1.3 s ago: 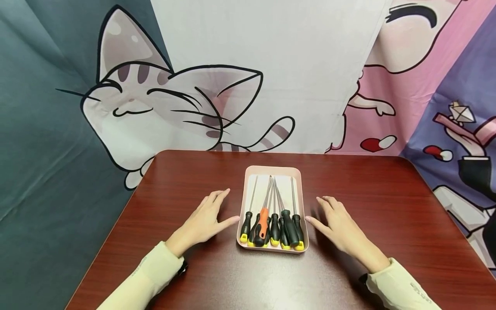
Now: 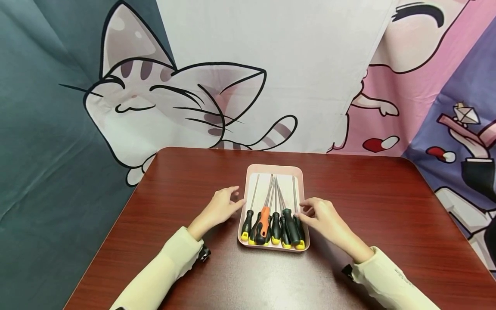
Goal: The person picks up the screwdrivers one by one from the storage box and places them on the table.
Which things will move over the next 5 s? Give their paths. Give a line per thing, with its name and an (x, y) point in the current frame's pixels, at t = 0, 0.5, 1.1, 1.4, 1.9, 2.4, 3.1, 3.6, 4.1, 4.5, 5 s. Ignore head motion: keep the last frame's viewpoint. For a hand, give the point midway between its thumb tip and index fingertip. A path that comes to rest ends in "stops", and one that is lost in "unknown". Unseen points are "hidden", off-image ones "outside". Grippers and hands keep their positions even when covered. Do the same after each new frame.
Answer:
dark green-handled screwdriver: (288, 215) (288, 215) (288, 215) (287, 216) (287, 215) (287, 214) (287, 213) (287, 209) (291, 207) (295, 203) (303, 201)
right hand: (298, 211) (290, 218) (286, 224) (286, 225) (286, 222) (284, 223) (287, 221) (287, 217) (291, 214) (296, 212) (304, 208)

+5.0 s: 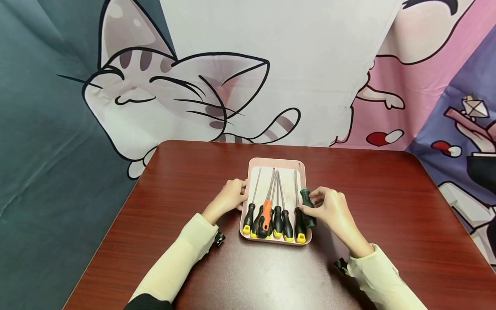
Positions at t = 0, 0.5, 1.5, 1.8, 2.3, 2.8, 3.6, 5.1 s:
dark green-handled screwdriver: (306, 196) (315, 196) (324, 199) stops
right hand: (306, 203) (315, 204) (325, 206) (325, 207) (323, 208) (322, 210) (322, 208) (323, 197)

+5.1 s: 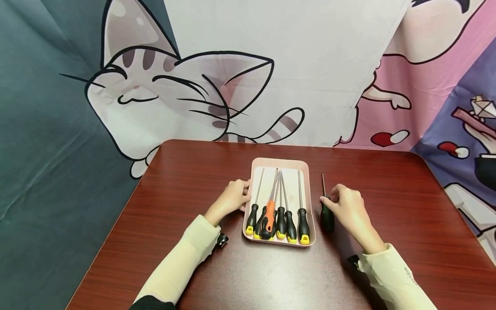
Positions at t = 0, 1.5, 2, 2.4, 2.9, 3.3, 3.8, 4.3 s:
right hand: (327, 198) (289, 191) (276, 198) (268, 205) (264, 207) (263, 206) (266, 207) (268, 206)

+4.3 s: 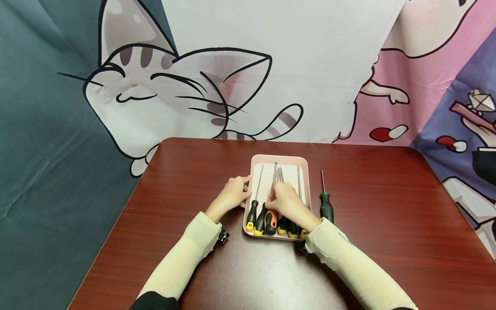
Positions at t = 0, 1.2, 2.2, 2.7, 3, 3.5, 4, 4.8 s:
orange and black screwdriver: (273, 200) (280, 194) (291, 191) (293, 190) (296, 190) (300, 189) (306, 189) (323, 189)
right hand: (268, 202) (278, 196) (289, 193) (292, 192) (295, 191) (298, 191) (305, 191) (322, 190)

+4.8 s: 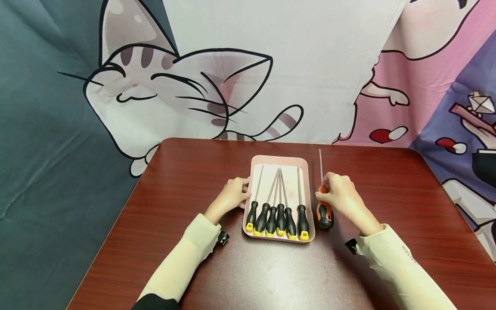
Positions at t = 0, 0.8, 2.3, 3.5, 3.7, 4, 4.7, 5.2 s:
orange and black screwdriver: (323, 190) (340, 193) (347, 201) stops
right hand: (322, 191) (338, 193) (345, 204) (347, 207) (346, 206) (345, 205) (347, 203) (350, 193)

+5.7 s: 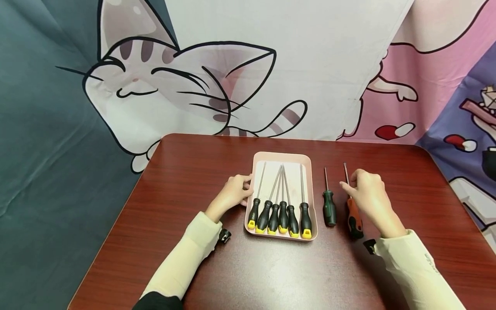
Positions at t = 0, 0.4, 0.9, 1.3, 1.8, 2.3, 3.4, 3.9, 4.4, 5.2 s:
right hand: (348, 183) (335, 179) (316, 180) (302, 187) (296, 195) (292, 202) (291, 210) (291, 209) stops

